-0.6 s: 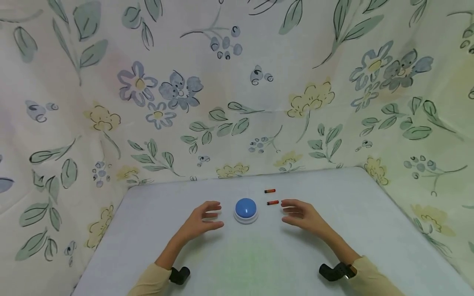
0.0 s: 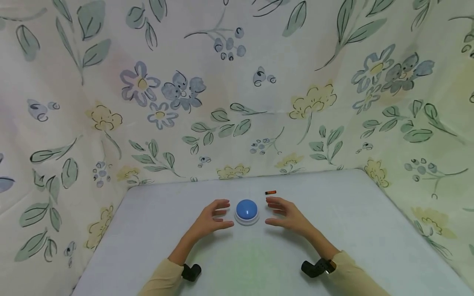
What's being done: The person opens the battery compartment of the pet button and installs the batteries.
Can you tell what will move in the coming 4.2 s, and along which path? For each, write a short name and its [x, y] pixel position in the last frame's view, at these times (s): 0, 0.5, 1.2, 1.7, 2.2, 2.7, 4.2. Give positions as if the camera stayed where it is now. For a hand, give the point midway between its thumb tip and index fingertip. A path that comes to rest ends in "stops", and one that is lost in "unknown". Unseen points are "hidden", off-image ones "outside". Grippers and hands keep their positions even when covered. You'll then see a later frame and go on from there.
left hand: [230, 213] [241, 211] [243, 212] [244, 212] [245, 209] [247, 210] [249, 215]
right hand: [267, 211] [254, 210] [250, 211] [252, 212] [252, 210] [254, 211] [257, 218]

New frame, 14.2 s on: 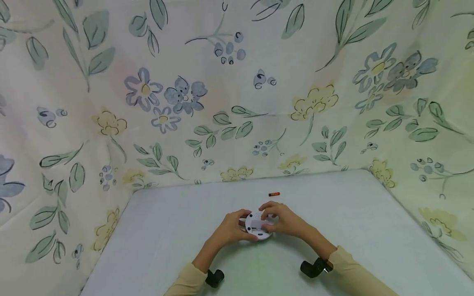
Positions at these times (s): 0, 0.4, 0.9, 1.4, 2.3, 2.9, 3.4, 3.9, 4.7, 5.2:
white battery cover: [258, 222] [259, 219] [263, 218] [274, 217] [295, 223] [300, 230] stops
right hand: [261, 226] [264, 223] [269, 221] [277, 219] [299, 225] [301, 229] [296, 215] [294, 205] [285, 192] [277, 192]

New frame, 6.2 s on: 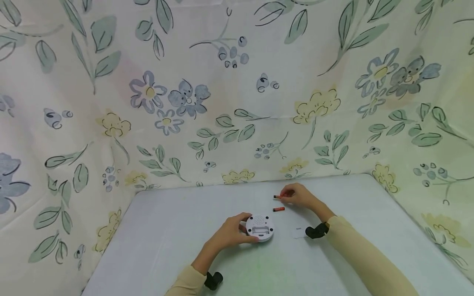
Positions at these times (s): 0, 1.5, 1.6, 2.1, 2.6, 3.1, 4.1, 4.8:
orange and black battery: [279, 197] [282, 205] [282, 205] [280, 207] [278, 213] [275, 217] [267, 218] [262, 223]
right hand: [281, 200] [285, 209] [284, 210] [282, 212] [279, 217] [277, 220] [268, 221] [264, 224]

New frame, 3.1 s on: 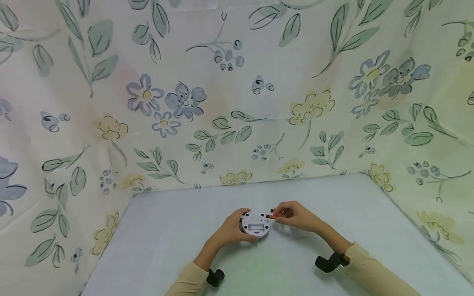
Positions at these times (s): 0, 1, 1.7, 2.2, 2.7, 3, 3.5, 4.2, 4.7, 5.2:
orange and black battery: [273, 217] [264, 219] [259, 223] [256, 223] stops
right hand: [274, 220] [266, 221] [261, 224] [258, 225] [260, 222] [261, 218] [259, 217] [258, 219] [256, 219] [261, 219]

